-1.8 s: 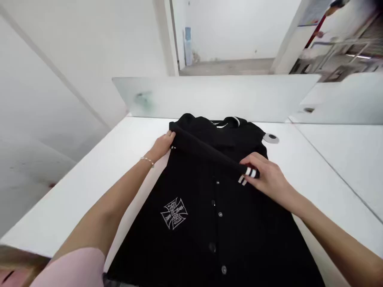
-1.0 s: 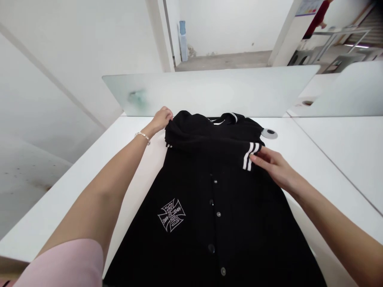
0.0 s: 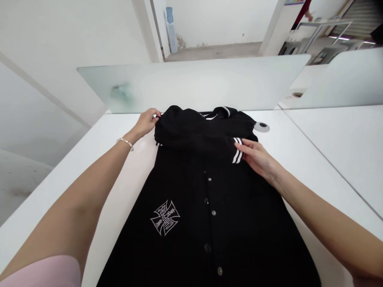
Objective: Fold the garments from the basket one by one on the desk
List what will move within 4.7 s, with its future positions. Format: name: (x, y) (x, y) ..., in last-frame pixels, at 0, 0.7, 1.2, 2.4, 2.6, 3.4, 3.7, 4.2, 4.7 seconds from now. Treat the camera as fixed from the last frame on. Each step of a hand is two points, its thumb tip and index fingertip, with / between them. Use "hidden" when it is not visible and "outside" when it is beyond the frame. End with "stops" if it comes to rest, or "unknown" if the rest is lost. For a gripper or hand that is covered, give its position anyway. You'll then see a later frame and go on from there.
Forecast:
black jacket with white striped trim: (209, 195) (211, 196) (210, 197) (206, 187) (206, 187) (208, 188) stops
left hand: (156, 119)/(160, 118) (166, 115)/(160, 107) (169, 126)/(165, 120) (194, 125)/(199, 124) (194, 128)/(198, 126) (194, 117)/(196, 113) (218, 122)/(215, 116) (205, 118)/(209, 115) (182, 109)/(178, 109)
right hand: (235, 142)/(233, 146) (248, 123)/(249, 122) (242, 130)/(246, 129) (226, 115)/(223, 115) (218, 114)/(218, 110) (220, 109)/(221, 104) (220, 109)/(222, 104) (220, 111)/(224, 100) (226, 115)/(229, 113)

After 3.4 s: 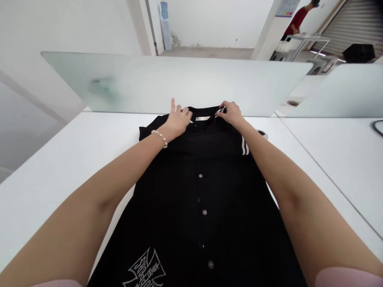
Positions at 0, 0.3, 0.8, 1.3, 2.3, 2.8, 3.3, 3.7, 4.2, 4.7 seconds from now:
left hand: (189, 122)/(191, 117) (215, 128)/(211, 121) (201, 122)/(204, 119) (175, 111)/(170, 111) (155, 129)/(155, 130) (149, 142)/(144, 143) (146, 154)/(146, 149) (147, 159)/(151, 152) (167, 161)/(158, 151) (158, 159)/(155, 153)
right hand: (217, 114)/(218, 108) (217, 114)/(219, 108) (217, 115)/(221, 104) (222, 120)/(225, 118) (216, 143)/(216, 139) (227, 137)/(229, 135) (180, 150)/(177, 137) (180, 125)/(176, 124) (177, 138)/(171, 136) (202, 145)/(194, 138)

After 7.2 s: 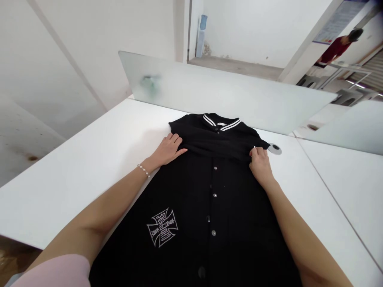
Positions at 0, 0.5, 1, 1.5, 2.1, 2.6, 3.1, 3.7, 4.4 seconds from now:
black jacket with white striped trim: (212, 195) (212, 195) (213, 196) (211, 196) (205, 191) (205, 188) (213, 198) (202, 225) (202, 228)
left hand: (186, 149)/(181, 144) (188, 131)/(184, 133) (198, 118)/(200, 115) (198, 121)/(196, 113) (196, 123)/(194, 122) (196, 124)/(195, 121) (186, 125)/(185, 123) (139, 218)/(164, 215) (159, 245)/(187, 241)
right hand: (256, 157)/(249, 155) (256, 155)/(256, 147) (246, 126)/(249, 124) (241, 131)/(249, 130) (245, 133)/(245, 133) (252, 127)/(249, 126) (278, 136)/(275, 136) (285, 273)/(271, 263) outside/(259, 267)

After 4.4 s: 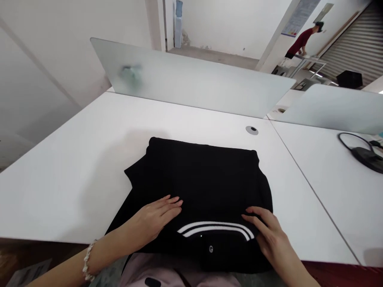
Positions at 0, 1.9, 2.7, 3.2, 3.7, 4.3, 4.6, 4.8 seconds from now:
black jacket with white striped trim: (197, 199) (209, 151) (204, 165) stops
left hand: (162, 215)/(186, 208) (164, 174)/(166, 169) (189, 165)/(192, 152) (160, 140)/(154, 130) (157, 140)/(150, 142) (161, 141)/(158, 141) (161, 146)/(156, 141) (160, 144)/(156, 140)
right hand: (265, 230)/(243, 216) (269, 162)/(270, 155) (219, 164)/(217, 152) (260, 162)/(261, 159) (258, 163)/(256, 168) (258, 163)/(253, 169) (255, 166)/(254, 166) (255, 167)/(258, 169)

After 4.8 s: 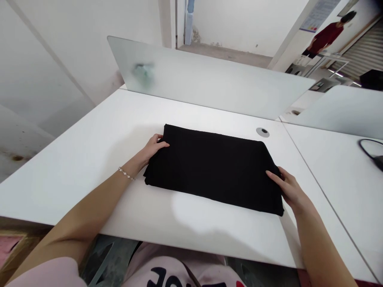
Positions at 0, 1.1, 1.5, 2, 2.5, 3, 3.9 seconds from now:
black jacket with white striped trim: (214, 168) (221, 163) (222, 170) (222, 172) (226, 169) (198, 162) (186, 167)
left hand: (170, 143)/(166, 138) (171, 144)/(169, 130) (231, 176)/(231, 161) (232, 169)/(227, 153) (223, 198)/(224, 176) (217, 210)/(216, 193) (193, 197)/(198, 175)
right hand: (266, 172)/(268, 174) (260, 134)/(271, 130) (278, 173)/(287, 171) (273, 170)/(272, 174) (269, 146)/(268, 131) (204, 135)/(195, 119) (173, 146)/(170, 147)

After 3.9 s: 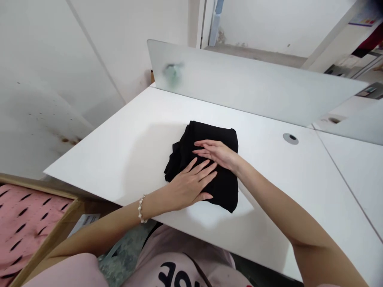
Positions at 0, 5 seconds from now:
left hand: (212, 193)/(218, 173) (235, 210)/(232, 214)

